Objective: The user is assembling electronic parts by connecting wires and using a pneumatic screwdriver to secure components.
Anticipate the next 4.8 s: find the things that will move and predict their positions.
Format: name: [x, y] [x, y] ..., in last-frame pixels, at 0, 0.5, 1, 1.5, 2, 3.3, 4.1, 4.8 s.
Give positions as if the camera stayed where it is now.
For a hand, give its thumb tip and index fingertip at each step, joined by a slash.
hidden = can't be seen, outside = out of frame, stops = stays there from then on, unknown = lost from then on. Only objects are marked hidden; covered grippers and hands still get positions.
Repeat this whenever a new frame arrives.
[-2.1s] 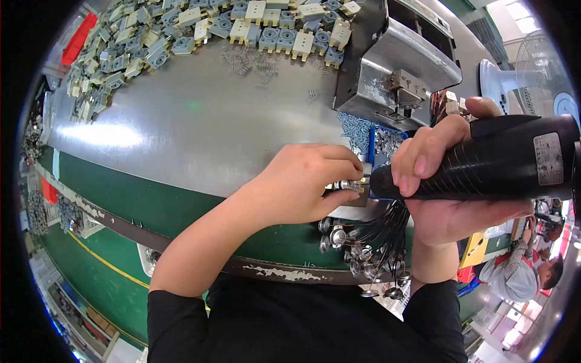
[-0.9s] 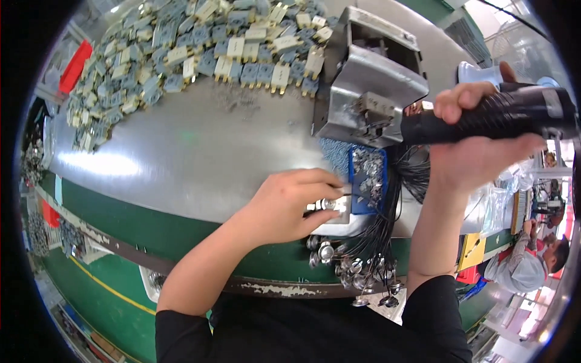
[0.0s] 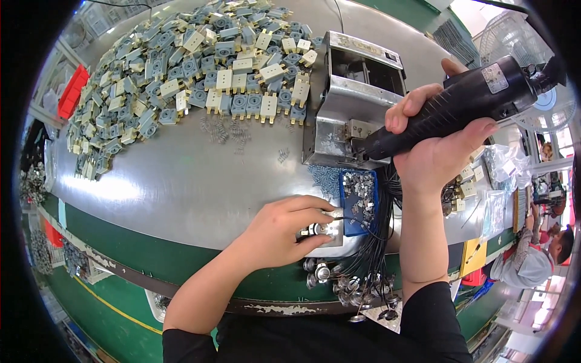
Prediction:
black powered screwdriver: [454, 107] [451, 152] [441, 171] [438, 189] [421, 184] [423, 230] [441, 135] [441, 135]
thermostat assembly with metal cap and black lead: [317, 229] [314, 225] [315, 229] [315, 231] [321, 228] [323, 226] [322, 244] [321, 246]
left hand: [327, 239]/[327, 223] [332, 231]/[333, 201] [331, 234]/[328, 226] [327, 236]/[325, 224] [333, 239]/[323, 226] [328, 238]/[327, 219] [326, 250]/[330, 235] [326, 255]/[323, 235]
right hand: [506, 134]/[440, 58] [522, 191]/[416, 74] [521, 227]/[403, 81] [508, 248]/[401, 96] [482, 239]/[381, 102] [456, 313]/[389, 123] [368, 223]/[374, 191] [331, 248]/[333, 228]

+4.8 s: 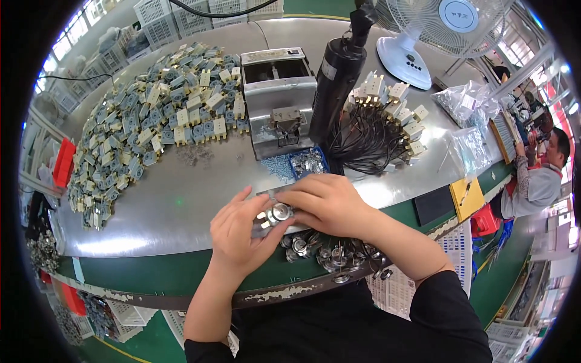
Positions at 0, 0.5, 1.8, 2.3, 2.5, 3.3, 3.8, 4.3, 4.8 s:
thermostat assembly with metal cap and black lead: [279, 213] [401, 92] hidden hidden hidden hidden hidden hidden hidden
round metal capsule with black lead: hidden hidden [343, 274] [256, 252] [249, 245] [279, 209] [289, 224] [269, 240] [272, 222]
left hand: [288, 221]/[269, 198] [325, 248]/[322, 228] [330, 286]/[338, 247] [274, 256]/[265, 249] [263, 253]/[254, 246] [278, 213]/[284, 196] [295, 240]/[300, 214] [281, 264]/[266, 237] [280, 228]/[269, 216]
right hand: [294, 217]/[285, 197] [396, 82]/[415, 68] [344, 226]/[339, 199] [288, 237]/[278, 229] [282, 231]/[275, 228] [294, 201]/[290, 196] [298, 231]/[305, 218] [282, 234]/[287, 224] [283, 214]/[281, 205]

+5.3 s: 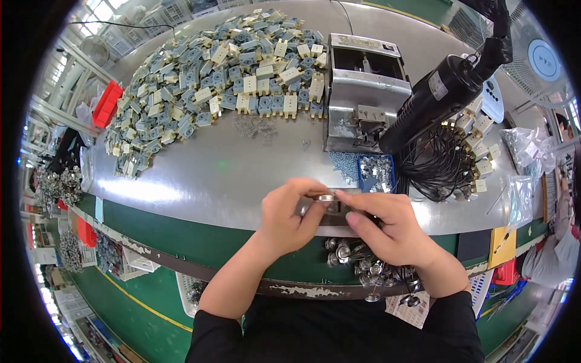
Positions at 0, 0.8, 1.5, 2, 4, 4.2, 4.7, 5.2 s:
round metal capsule with black lead: [326, 197] [336, 213] [337, 202] [416, 218] [422, 224] [397, 228] [369, 215] [387, 187]
left hand: [319, 195]/[321, 186] [335, 219]/[336, 206] [331, 206]/[331, 186] [198, 134]/[197, 114] [306, 155]/[297, 145] [306, 154]/[295, 151] [292, 168]/[299, 156] [338, 213]/[342, 203]
right hand: [350, 218]/[336, 190] [365, 227]/[344, 201] [360, 220]/[342, 185] [388, 188]/[384, 175] [394, 203]/[391, 198] [395, 209]/[388, 205] [392, 215]/[382, 212] [401, 195]/[387, 187]

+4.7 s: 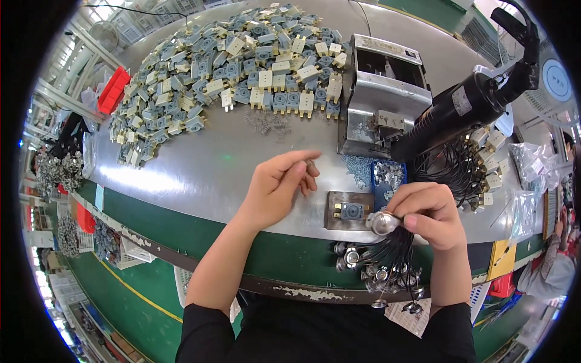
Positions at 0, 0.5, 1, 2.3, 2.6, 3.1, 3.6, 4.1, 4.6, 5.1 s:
black powered screwdriver: [449, 115] [449, 115] [449, 115] [449, 115] [449, 115] [449, 115] [449, 115] [449, 115] [449, 115] [471, 91]
round metal capsule with black lead: [383, 222] [402, 195] [352, 206] [351, 212] stops
left hand: [306, 169]/[313, 156] [349, 217]/[354, 208] [353, 217]/[353, 191] [350, 223]/[357, 205] [353, 221]/[357, 203] [354, 222]/[355, 204] [357, 222]/[354, 204] [354, 222]/[355, 202] [355, 222]/[359, 206] unknown
right hand: [406, 225]/[395, 220] [415, 204]/[401, 195] [379, 215]/[378, 205] [383, 212]/[372, 203] [379, 200]/[372, 191] [373, 211]/[368, 206] [368, 207]/[365, 198] [370, 207]/[365, 190] [495, 136]/[480, 96] [532, 122]/[449, 47]

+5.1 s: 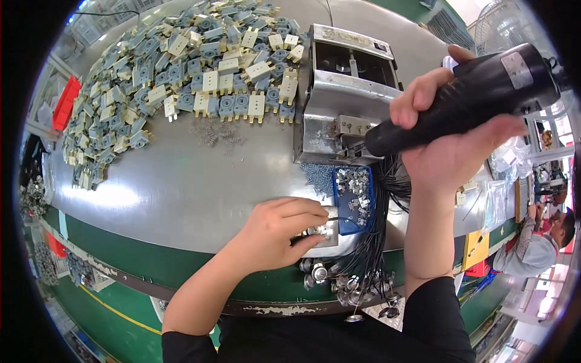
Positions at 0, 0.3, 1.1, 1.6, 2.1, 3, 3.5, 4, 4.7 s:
black powered screwdriver: [463, 100] [447, 89] [442, 150] [425, 200] [424, 231] [459, 99] [446, 93] [442, 134] [413, 181]
right hand: [534, 147]/[437, 44] [520, 113]/[428, 39] [529, 179]/[402, 69] [496, 266]/[386, 116] [464, 305]/[390, 198] [527, 129]/[445, 49] [513, 125]/[428, 48] [526, 174]/[392, 66] [457, 270]/[341, 115]

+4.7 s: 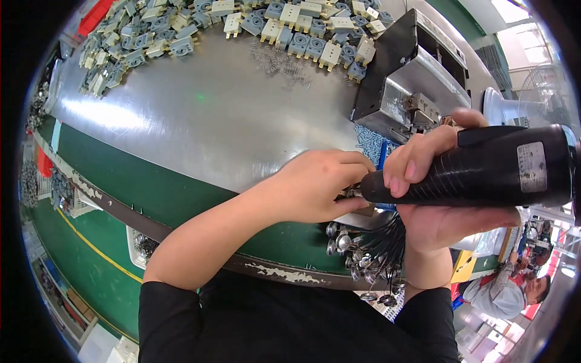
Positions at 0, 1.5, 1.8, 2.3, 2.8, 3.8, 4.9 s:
black powered screwdriver: [472, 171] [454, 145] [449, 131] stops
round metal capsule with black lead: [354, 191] [365, 213] [356, 206] [361, 207] [379, 221] hidden hidden
grey and cream switch housing: [350, 192] [359, 214] [351, 208] [355, 208] [377, 225] hidden hidden
round metal capsule with black lead: hidden hidden hidden hidden hidden [337, 216] [350, 178]
left hand: [361, 205]/[365, 183] [362, 218]/[370, 205] [353, 215]/[362, 202] [363, 220]/[366, 195] [384, 247]/[399, 208] [367, 223]/[375, 208] [349, 193]/[358, 172]
right hand: [526, 234]/[447, 90] [513, 178]/[473, 104] [451, 186]/[459, 141] [368, 221]/[378, 194] [388, 226]/[406, 206] [451, 219]/[460, 207] [379, 195]/[382, 187]

